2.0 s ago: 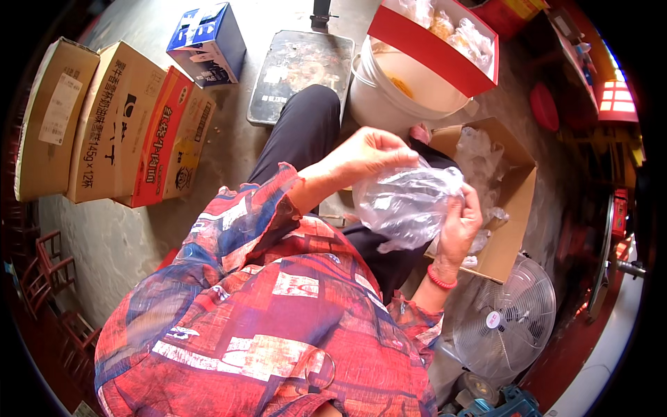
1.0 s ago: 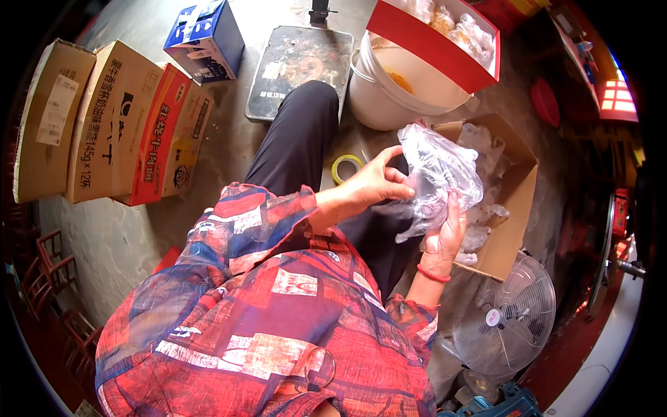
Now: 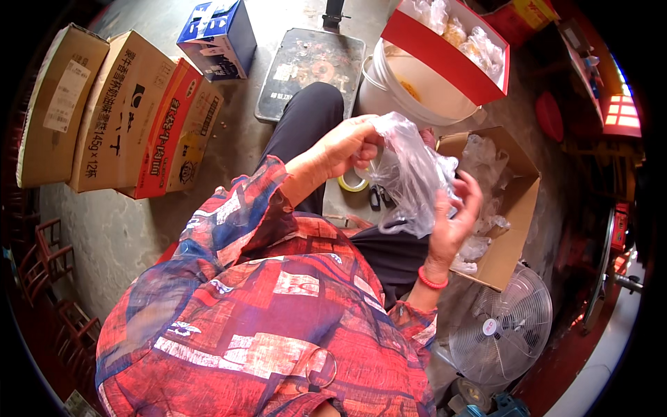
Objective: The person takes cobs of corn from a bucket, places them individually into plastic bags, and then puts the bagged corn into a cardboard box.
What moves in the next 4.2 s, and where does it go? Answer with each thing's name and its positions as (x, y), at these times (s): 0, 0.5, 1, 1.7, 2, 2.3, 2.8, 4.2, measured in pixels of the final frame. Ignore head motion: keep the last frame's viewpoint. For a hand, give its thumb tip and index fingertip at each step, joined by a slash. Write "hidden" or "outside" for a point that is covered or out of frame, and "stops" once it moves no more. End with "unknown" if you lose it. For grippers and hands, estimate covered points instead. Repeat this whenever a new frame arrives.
clear plastic bag: (413, 175) (392, 164) (386, 126) (353, 139) (363, 126) (365, 123) (368, 112) (364, 110)
left hand: (383, 126)/(388, 132) (360, 132)/(371, 129) (363, 95)/(370, 93) (363, 129)/(366, 126) (362, 130)/(366, 123) (364, 128)/(368, 122) (362, 123)/(370, 116) (367, 131)/(372, 117)
right hand: (439, 191)/(462, 176) (425, 162)/(418, 157) (411, 151)/(407, 145) (409, 99)/(410, 97) (401, 103)/(403, 100) (398, 105)/(401, 102) (396, 110)/(398, 106) (377, 161)/(369, 157)

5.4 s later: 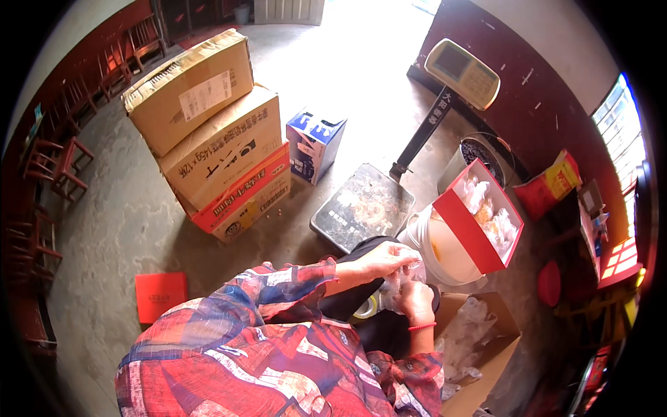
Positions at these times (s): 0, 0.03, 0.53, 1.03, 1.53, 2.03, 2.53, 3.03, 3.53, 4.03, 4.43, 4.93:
clear plastic bag: (401, 284) (401, 283) (397, 280) (406, 294) (408, 305) (413, 311) (427, 306) (430, 306) (421, 308) stops
left hand: (417, 256)/(416, 265) (417, 256)/(415, 266) (399, 251)/(384, 247) (418, 261)/(424, 258) (437, 274)/(448, 271) (433, 315)/(449, 298) (437, 307)/(432, 307) (433, 305)/(422, 305) (431, 305)/(428, 306) (420, 298)/(429, 295) (428, 301)/(430, 298) (425, 300)/(422, 297)
right hand: (397, 292)/(405, 292) (397, 293)/(404, 292) (402, 293)/(409, 290) (408, 325)/(414, 321) (422, 337)/(424, 326) (437, 338)/(442, 331) (436, 313)/(437, 303) (432, 312)/(434, 305) (433, 315)/(432, 311) (433, 300)/(428, 292) (439, 300)/(435, 298) (442, 299)/(440, 297)

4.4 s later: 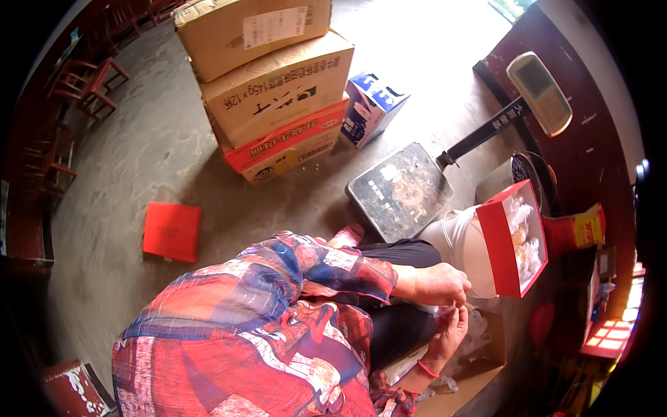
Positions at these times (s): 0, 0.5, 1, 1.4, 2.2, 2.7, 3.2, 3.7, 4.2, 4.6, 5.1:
clear plastic bag: (442, 309) (443, 310) (445, 311) (447, 315) (459, 315) (451, 322) (460, 325) (455, 309) (445, 282) (425, 296) (436, 295)
left hand: (450, 308)/(452, 305) (447, 305)/(445, 302) (457, 307)/(458, 304) (452, 313)/(456, 310) (454, 318)/(458, 315) (448, 319)/(447, 313) (458, 331)/(475, 318) (441, 309)/(451, 304) (443, 286)/(457, 280) (410, 307)/(449, 286) (417, 309)/(432, 294)
right hand: (458, 308)/(454, 305) (461, 309)/(460, 306) (458, 311)/(460, 304) (458, 311)/(457, 306) (456, 310)/(455, 308) (464, 325)/(466, 320) (466, 331)/(466, 330) (446, 331)/(462, 322) (421, 293)/(432, 290) (428, 301)/(436, 296) (455, 304)/(467, 296)

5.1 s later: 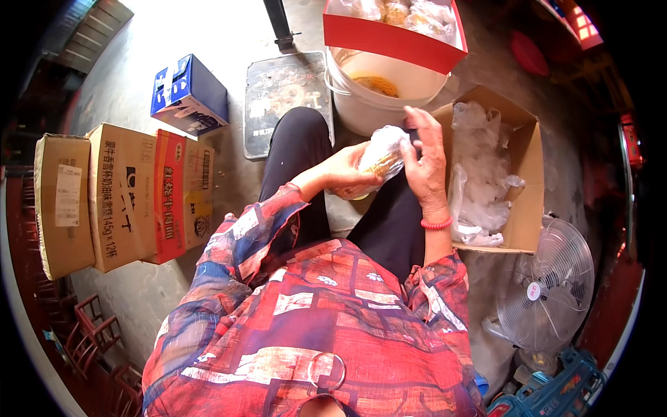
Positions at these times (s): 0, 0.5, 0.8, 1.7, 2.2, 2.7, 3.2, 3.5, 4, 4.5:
clear plastic bag: (381, 153) (361, 172) (366, 145) outside (405, 17) hidden hidden hidden hidden hidden
yellow corn cob: (381, 163) (353, 180) (365, 151) (378, 4) (401, 12) hidden hidden hidden hidden hidden
left hand: (383, 182)/(386, 150) (369, 186)/(376, 150) (358, 165)/(360, 140) (386, 28)/(374, 27) (399, 12)/(400, 7) (323, 118)/(325, 114) (320, 119)/(322, 115) stops
right hand: (406, 140)/(406, 121) (379, 161)/(380, 147) (388, 155)/(389, 146) (367, 176)/(369, 170) (364, 174)/(366, 168) (370, 164)/(371, 158) (475, 183)/(475, 176) (466, 206)/(467, 199) (481, 207)/(485, 202) (474, 201)/(477, 197)

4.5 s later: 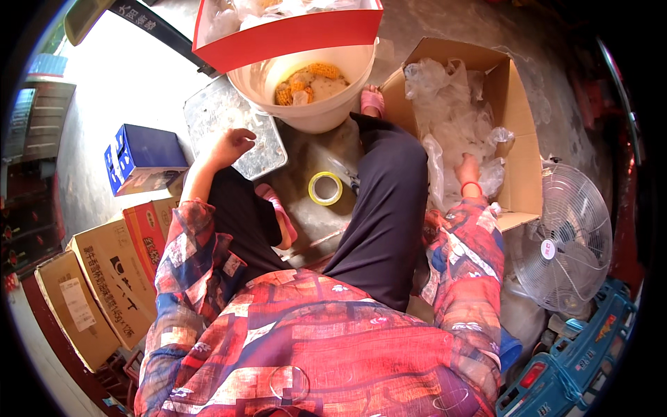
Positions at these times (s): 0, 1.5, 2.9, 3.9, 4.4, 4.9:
clear plastic bag: (482, 172) (279, 146) (291, 123) (296, 142) (264, 165) (246, 166)
left hand: (252, 145)/(253, 139) (260, 125)/(258, 117) (262, 151)/(245, 124) (250, 146)/(257, 146) (261, 149)/(266, 151) (230, 132)/(240, 133)
right hand: (460, 163)/(462, 157) (308, 117)/(301, 103) (345, 108)/(343, 108) (344, 135)/(350, 124) (295, 179)/(290, 171) (292, 203)/(291, 198)

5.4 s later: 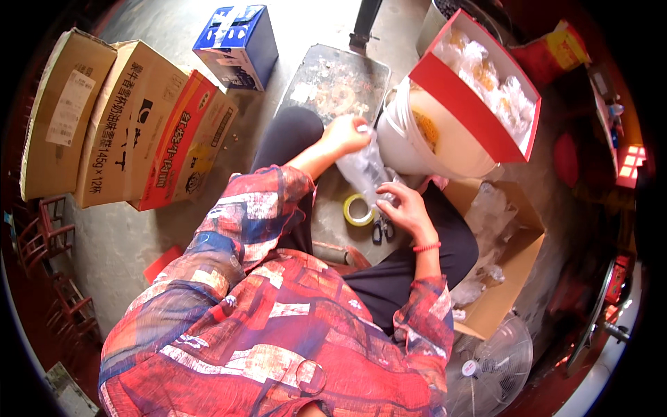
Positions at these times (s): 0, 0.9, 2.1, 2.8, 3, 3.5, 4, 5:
clear plastic bag: (364, 169) (361, 166) (362, 172) (362, 164) (351, 164) (374, 133) (381, 184) (359, 187)
yellow corn cob: hidden hidden hidden (448, 145) (458, 149) (366, 181) (361, 186) (352, 197)
left hand: (366, 136)/(364, 126) (392, 187)/(395, 178) (394, 192)/(397, 184) (377, 167)/(382, 157) (378, 142)/(375, 135) (371, 154)/(377, 144) (372, 160)/(383, 157) (353, 161)/(349, 151)
right hand: (381, 200)/(383, 192) (419, 144)/(420, 139) (407, 144)/(412, 141) (437, 140)/(444, 141) (457, 142)/(453, 140) (374, 163)/(362, 160) (365, 172)/(362, 170) (390, 207)/(387, 194)

